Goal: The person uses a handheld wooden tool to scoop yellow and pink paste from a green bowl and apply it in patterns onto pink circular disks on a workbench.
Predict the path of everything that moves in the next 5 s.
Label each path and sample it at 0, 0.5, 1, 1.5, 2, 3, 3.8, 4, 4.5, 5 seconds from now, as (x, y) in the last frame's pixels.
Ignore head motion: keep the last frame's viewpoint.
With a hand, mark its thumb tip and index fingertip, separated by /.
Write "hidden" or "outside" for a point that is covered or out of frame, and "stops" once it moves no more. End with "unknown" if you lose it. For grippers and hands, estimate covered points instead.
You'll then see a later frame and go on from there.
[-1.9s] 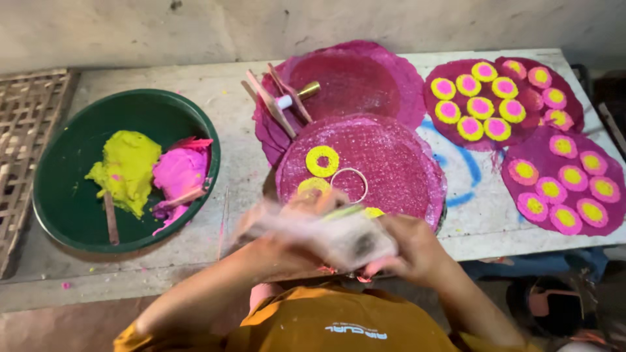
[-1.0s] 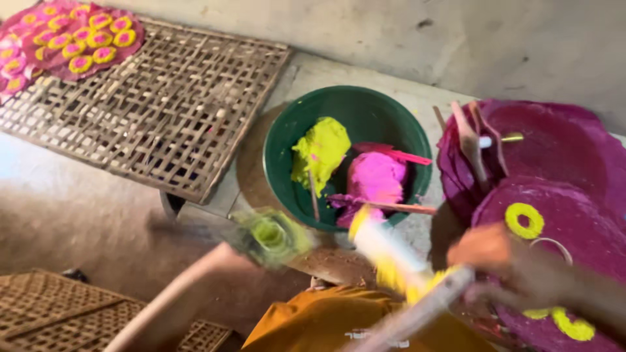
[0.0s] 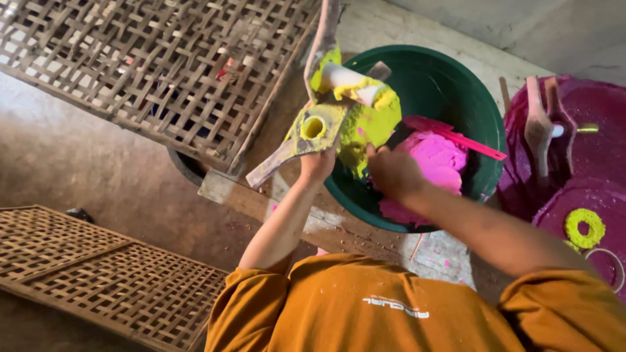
wooden press half with brass barrel and yellow paste: (313, 129) (318, 118) (378, 168) (363, 171) (356, 166) (353, 127) (412, 191) (451, 220) (582, 350) outside
wooden press half with white plunger and yellow paste: (321, 64) (330, 59) (423, 124) (422, 128) (412, 117) (357, 42) (535, 163) outside outside outside
flat spatula stick for yellow paste: (370, 161) (371, 184) (414, 169) (410, 183) (415, 179) (411, 145) (387, 159) stops
left hand: (337, 130)/(321, 108) (339, 119)/(324, 95) (388, 181)/(388, 129) (374, 190)/(382, 138) (368, 174)/(372, 124) (360, 134)/(354, 96) (417, 219)/(440, 207) (463, 267)/(483, 242) outside outside
right hand: (379, 174)/(375, 151) (389, 200)/(377, 193) (435, 195)/(430, 176) (448, 209)/(442, 193) (459, 212)/(452, 190) (421, 169)/(417, 146) (558, 187)/(540, 116) outside outside outside

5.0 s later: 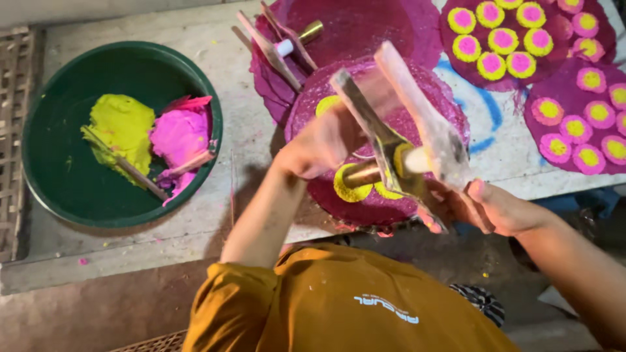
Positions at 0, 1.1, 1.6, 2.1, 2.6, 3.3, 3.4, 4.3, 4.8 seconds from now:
wooden press half with brass barrel and yellow paste: (389, 158) (351, 137) (357, 121) (412, 118) (496, 152) (536, 171) (536, 162) (495, 163) (411, 181)
wooden press half with white plunger and yellow paste: (442, 152) (378, 117) (379, 107) (443, 107) (536, 165) (570, 198) (575, 190) (529, 183) (434, 160)
thin pale ring mold: (363, 132) (363, 132) (363, 132) (363, 132) (375, 136) (434, 146) (434, 146) (383, 173) (384, 176)
round tray of pink mesh disks: (377, 142) (377, 142) (377, 142) (377, 142) (377, 142) (386, 145) (389, 147) (390, 140) (390, 140)
left hand: (350, 168)/(392, 86) (298, 80)/(313, 82) (308, 63)/(319, 65) (363, 76)/(373, 85) (384, 161)/(374, 102) (335, 208)/(308, 180) (331, 203)/(310, 172) (366, 189)/(368, 183) (332, 102)/(364, 115)
right hand: (481, 187)/(415, 194) (406, 127)/(423, 169) (401, 117)/(407, 146) (470, 122)/(463, 155) (562, 201)/(484, 178) (570, 241)/(501, 208) (570, 230)/(501, 200) (542, 220)/(470, 192) (455, 167)/(454, 211)

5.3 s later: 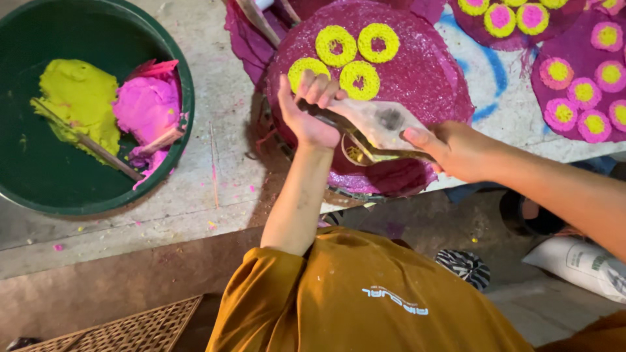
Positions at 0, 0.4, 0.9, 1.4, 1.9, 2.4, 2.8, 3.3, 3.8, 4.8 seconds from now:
wooden press half with brass barrel and yellow paste: (367, 145) (365, 125) (407, 124) (507, 152) (531, 169) (365, 245) (319, 293) (6, 258) outside outside
wooden press half with white plunger and yellow paste: (386, 121) (381, 104) (429, 104) (537, 154) (564, 172) (424, 266) (339, 325) (125, 190) outside outside
flat spatula stick for yellow paste: (88, 142) (88, 142) (88, 142) (88, 142) (88, 142) (88, 142) (88, 142) (88, 142) (102, 156) (122, 178)
thin pale ring mold: (362, 145) (362, 145) (362, 145) (375, 143) (407, 113) (408, 102) stops
left hand: (280, 77)/(302, 95) (280, 57)/(297, 77) (322, 75)/(354, 70) (379, 170)/(369, 107) (393, 132)/(392, 112) (392, 273)/(439, 221) (294, 289)/(323, 258) (19, 283)/(55, 259) (5, 174)/outside outside
right hand: (410, 131)/(426, 162) (402, 116)/(408, 124) (460, 112)/(477, 144) (568, 193)/(499, 193) (588, 222)/(517, 212) (455, 293)/(452, 215) (350, 348)/(357, 297) (113, 125)/(102, 130) (110, 174)/(98, 148) (122, 183)/(130, 177)

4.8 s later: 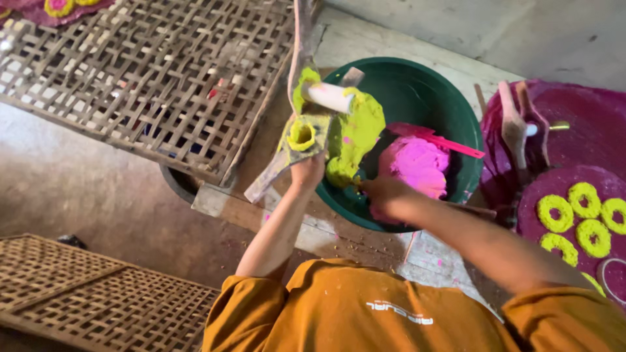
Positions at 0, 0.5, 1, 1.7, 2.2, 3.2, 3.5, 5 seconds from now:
wooden press half with brass barrel and yellow paste: (301, 137) (362, 170) (343, 163) (339, 174) (334, 154) (319, 116) (377, 154) outside
wooden press half with white plunger and yellow paste: (301, 83) (401, 122) (375, 125) (375, 130) (353, 105) (321, 74) (430, 85) outside
flat spatula stick for yellow paste: (357, 184) (442, 175) (434, 181) (421, 183) (408, 168) (379, 183) hidden (399, 171)
round tray of pink mesh disks: (587, 249) (587, 249) (587, 249) (587, 249) (587, 249) (587, 249) (587, 249) outside
left hand: (324, 137)/(312, 117) (382, 170)/(385, 127) (367, 172)/(375, 154) (363, 183)/(363, 138) (364, 156)/(347, 116) (322, 113)/(314, 92) (394, 186)/(403, 172) (539, 291)/(528, 244)
right hand: (365, 191)/(365, 188) (462, 182)/(443, 172) (493, 211)/(472, 192) (473, 207)/(461, 187) (454, 192)/(440, 166) (394, 200)/(386, 175) (422, 178)/(414, 156) outside

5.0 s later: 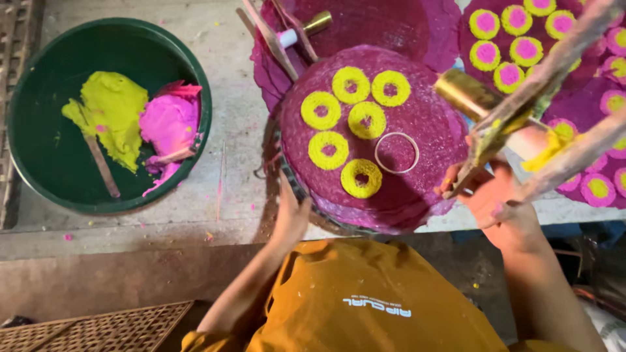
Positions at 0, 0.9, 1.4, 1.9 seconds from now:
wooden press half with brass barrel and yellow paste: (499, 122) (456, 140) (346, 189) (336, 158)
wooden press half with white plunger and yellow paste: (562, 166) (507, 160) (381, 167) (361, 143)
thin pale ring mold: (396, 153) (338, 166) (309, 157) (309, 157)
round tray of pink mesh disks: (372, 139) (344, 149) stops
left hand: (311, 197)/(284, 158) (329, 166)/(339, 154) (270, 97)/(318, 82) (265, 83)/(282, 92)
right hand: (497, 212)/(473, 142) (462, 204)/(446, 184) (411, 188)/(377, 206) (391, 157)/(395, 196)

